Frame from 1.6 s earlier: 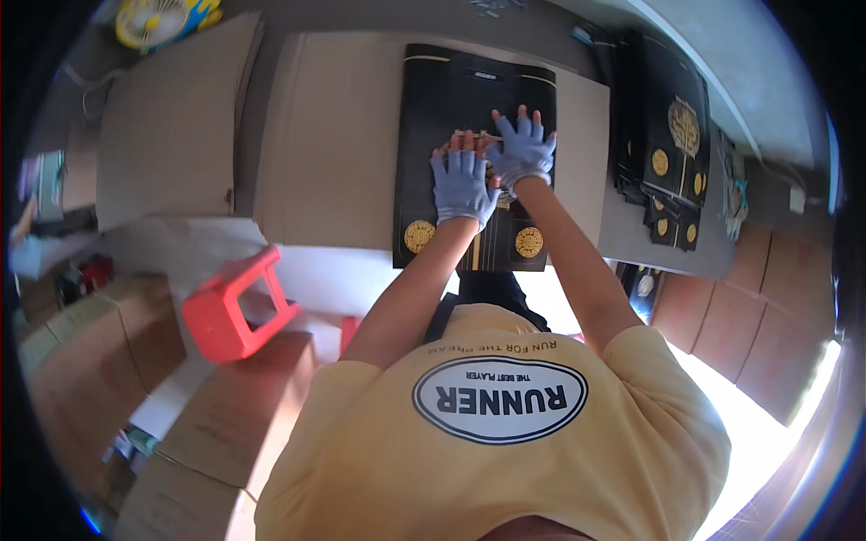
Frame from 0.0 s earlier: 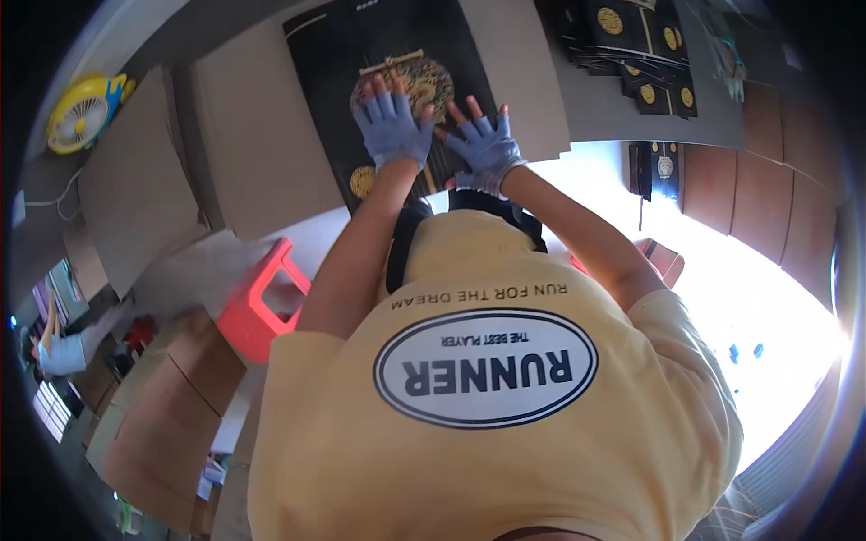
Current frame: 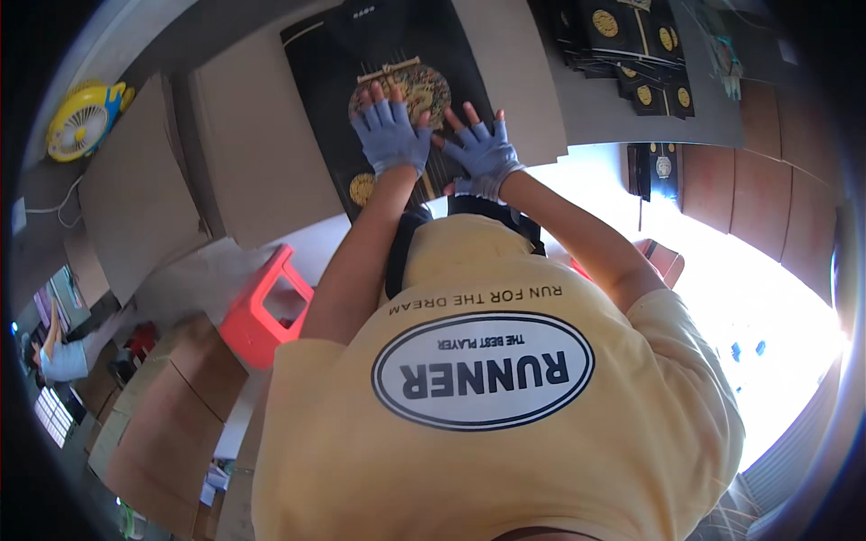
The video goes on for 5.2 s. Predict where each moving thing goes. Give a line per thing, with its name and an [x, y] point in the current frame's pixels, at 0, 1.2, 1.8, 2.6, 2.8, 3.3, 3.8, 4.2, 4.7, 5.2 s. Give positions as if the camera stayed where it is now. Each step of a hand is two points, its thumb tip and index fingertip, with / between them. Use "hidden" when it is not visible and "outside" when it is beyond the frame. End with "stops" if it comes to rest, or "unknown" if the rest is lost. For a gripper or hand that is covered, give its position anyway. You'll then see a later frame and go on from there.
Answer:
black and gold printed paper bag sheet with brown back: [399, 97] [400, 101] [400, 100] [401, 100] [398, 96] [458, 32] outside outside outside outside
left hand: [423, 113]/[393, 86] [420, 112]/[396, 85] [421, 112]/[395, 84] [414, 112]/[397, 85] [405, 111]/[397, 86] [444, 75]/[434, 48] outside [615, 13]/outside [778, 214]/[785, 210] [694, 388]/[706, 389]
right hand: [445, 188]/[435, 138] [470, 207]/[463, 168] [501, 175]/[494, 175] [501, 177]/[495, 174] [483, 170]/[481, 144] [543, 182]/[527, 131] [669, 105]/[679, 78] [657, 101]/[662, 97] [825, 229]/[811, 233] unknown

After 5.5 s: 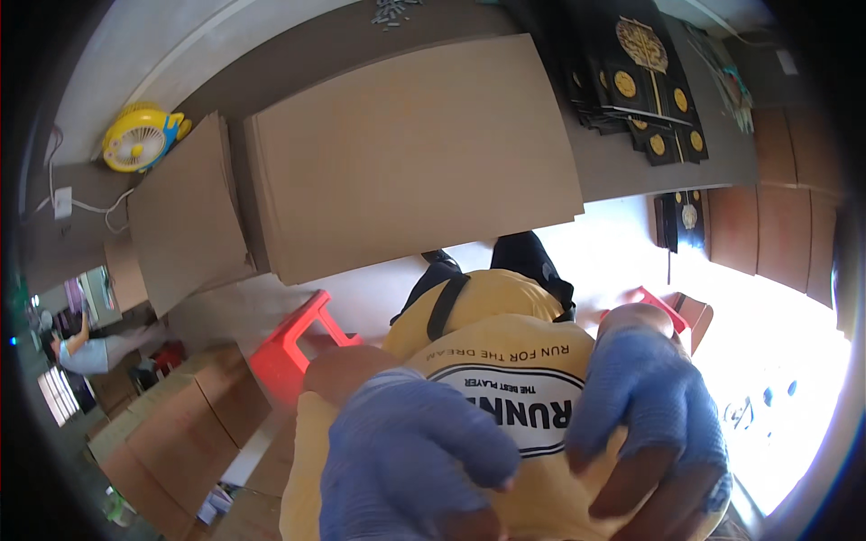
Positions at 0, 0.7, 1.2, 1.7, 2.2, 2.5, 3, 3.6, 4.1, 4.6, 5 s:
black and gold printed paper bag sheet with brown back: [413, 151] [426, 146] [444, 158] [450, 152] [447, 154] [454, 159] [457, 165] [447, 150] [459, 154] [457, 152] [450, 150]
left hand: [493, 460]/[489, 463] [363, 218]/[342, 203] [315, 165]/[310, 157] [424, 125]/[409, 104] [421, 129]/[413, 106] [416, 126]/[409, 103] [415, 128]/[410, 105] [470, 175]/[451, 149] [499, 199]/[477, 166] [496, 190]/[470, 158] [484, 193]/[464, 159]
right hand: [664, 497]/[630, 520] [584, 121]/[595, 121] [580, 93]/[577, 66] [463, 109]/[466, 75] [446, 138]/[454, 102] [447, 134]/[452, 95] [449, 139]/[451, 102] [456, 137]/[451, 111] [331, 64]/[327, 38] [360, 293]/[345, 288] [499, 164]/[504, 128]

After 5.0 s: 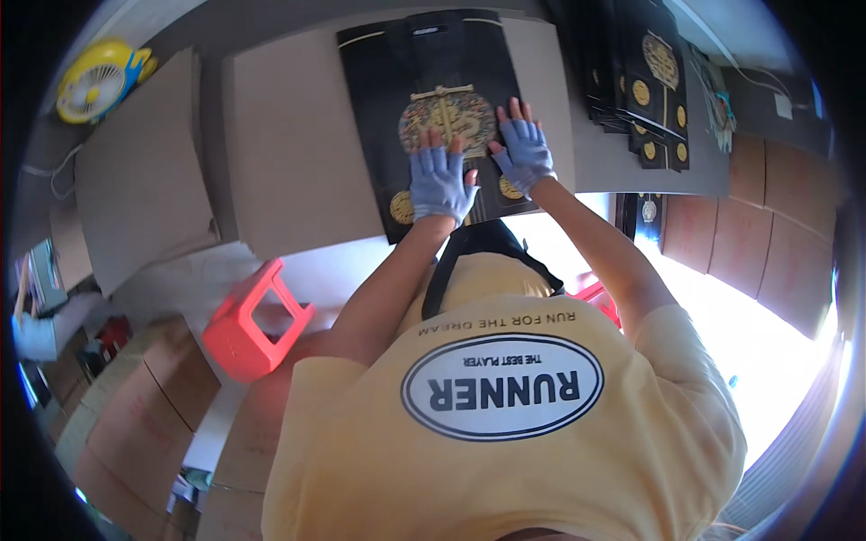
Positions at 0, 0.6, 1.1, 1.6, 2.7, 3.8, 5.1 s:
black and gold printed paper bag sheet with brown back: [444, 124] [435, 136] [445, 126] [483, 141] [647, 58] stops
black and gold printed paper bag sheet with brown back: [304, 142] [304, 142] [304, 142] [304, 142] [425, 108] [427, 127] [430, 147]
left hand: [475, 172]/[458, 136] [468, 177]/[452, 141] [464, 168]/[455, 135] [485, 195]/[481, 159] [447, 168]/[445, 161] [260, 151]/[264, 154] [397, 102]/[393, 73]
right hand: [492, 143]/[502, 107] [443, 8]/outside [497, 252]/[493, 219] [563, 211]/[559, 195] [532, 125]/[550, 115] [600, 83]/[590, 76] [427, 109]/[439, 70]

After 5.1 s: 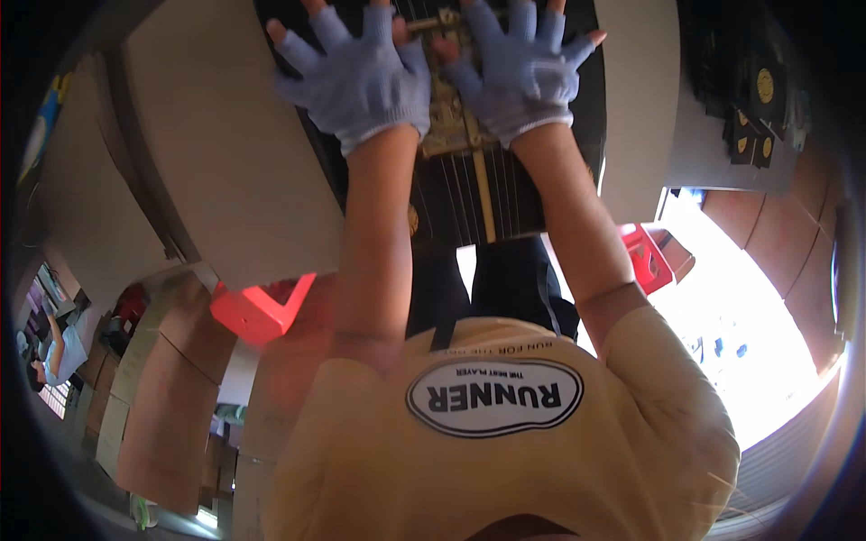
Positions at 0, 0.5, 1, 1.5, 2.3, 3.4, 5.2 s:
black and gold printed paper bag sheet with brown back: [453, 81] [459, 88] [456, 74] [450, 81] [455, 84] [457, 104] [471, 89]
left hand: [390, 33]/outside [394, 32]/outside [423, 47]/[403, 2] [521, 151]/[480, 97] [497, 159]/[469, 108] [472, 152]/[464, 100] [460, 151]/[465, 104]
right hand: [445, 44]/outside [437, 45]/outside [446, 35]/outside outside outside [551, 75]/[570, 22] [539, 213]/[549, 155]

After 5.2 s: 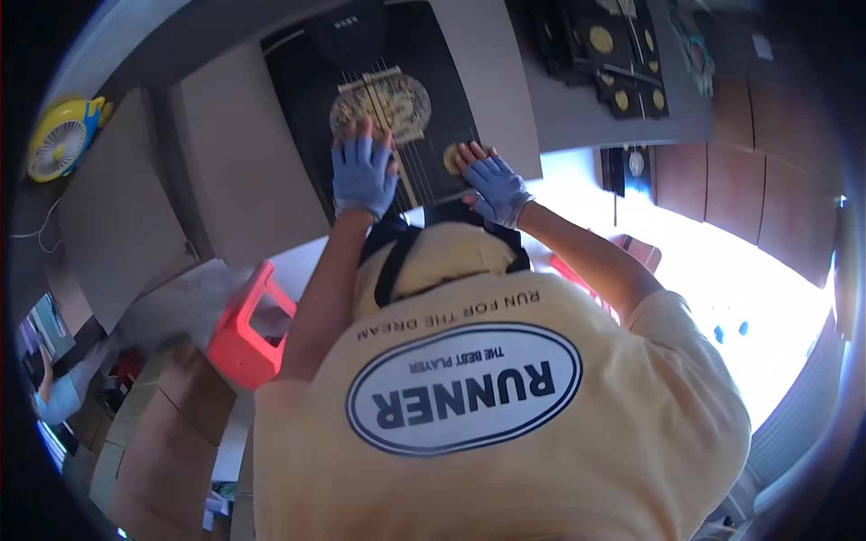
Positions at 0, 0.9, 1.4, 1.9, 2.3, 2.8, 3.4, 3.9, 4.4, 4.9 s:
black and gold printed paper bag sheet with brown back: [380, 108] [383, 123] [385, 125] [381, 121] [381, 132] [373, 134] outside stops
black and gold printed paper bag sheet with brown back: [257, 149] [257, 149] [257, 149] [257, 149] [257, 149] [257, 149] [257, 149] [257, 149] [355, 112] [388, 114]
left hand: [393, 162]/[389, 129] [390, 163]/[389, 133] [387, 159]/[388, 130] [384, 169]/[382, 137] [381, 182]/[377, 150] [369, 191]/[362, 158] [585, 28]/[578, 3] [558, 72]/[565, 54] [296, 203]/[284, 208] [244, 160]/[242, 166]
right hand: [460, 199]/[457, 156] [422, 100]/[421, 59] [439, 139]/[452, 94] [484, 220]/[487, 191] [471, 194]/[460, 201] [455, 201]/[451, 198] [654, 60]/[652, 57] [533, 114]/[535, 102] [542, 67]/[547, 70] [561, 45]/[540, 27]

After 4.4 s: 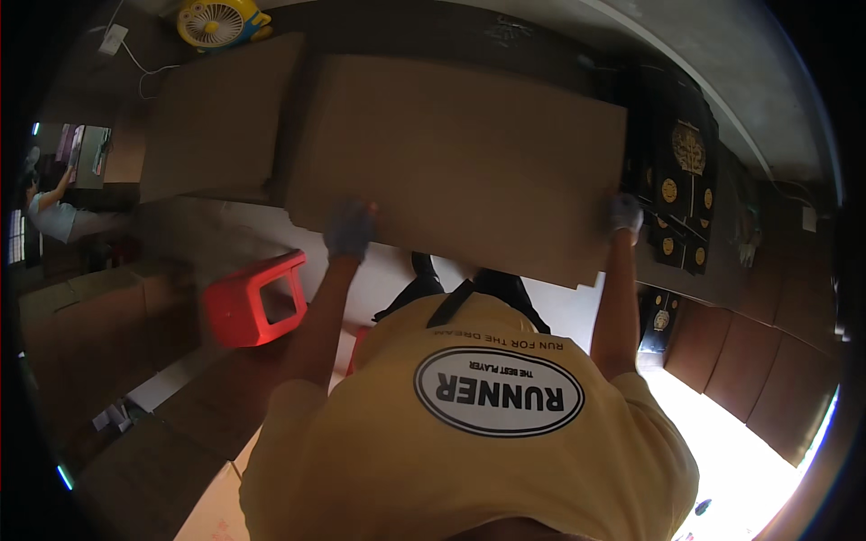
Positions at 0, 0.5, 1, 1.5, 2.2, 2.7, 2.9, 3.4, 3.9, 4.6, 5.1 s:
black and gold printed paper bag sheet with brown back: [460, 160] [488, 169] [489, 168] [486, 173] [487, 171] [479, 182] [472, 176] [491, 180] [488, 182] [621, 162] [688, 147]
left hand: [371, 208]/[359, 207] [359, 146]/[353, 150] [476, 150]/[470, 123] [471, 152]/[474, 128] [487, 185]/[484, 155] [505, 232]/[496, 199] [505, 227]/[495, 196] [486, 236]/[487, 200] [480, 224]/[483, 191] [585, 217]/[591, 179] [664, 180]/[667, 154]
right hand: [612, 191]/[615, 197] [633, 175]/[622, 155] [512, 141]/[532, 117] [492, 161]/[512, 136] [496, 161]/[514, 135] [401, 64]/[405, 35] [369, 259]/[351, 237] [548, 122]/[556, 100] [501, 277]/[515, 240] [634, 258]/[640, 246] [665, 230]/[678, 230]

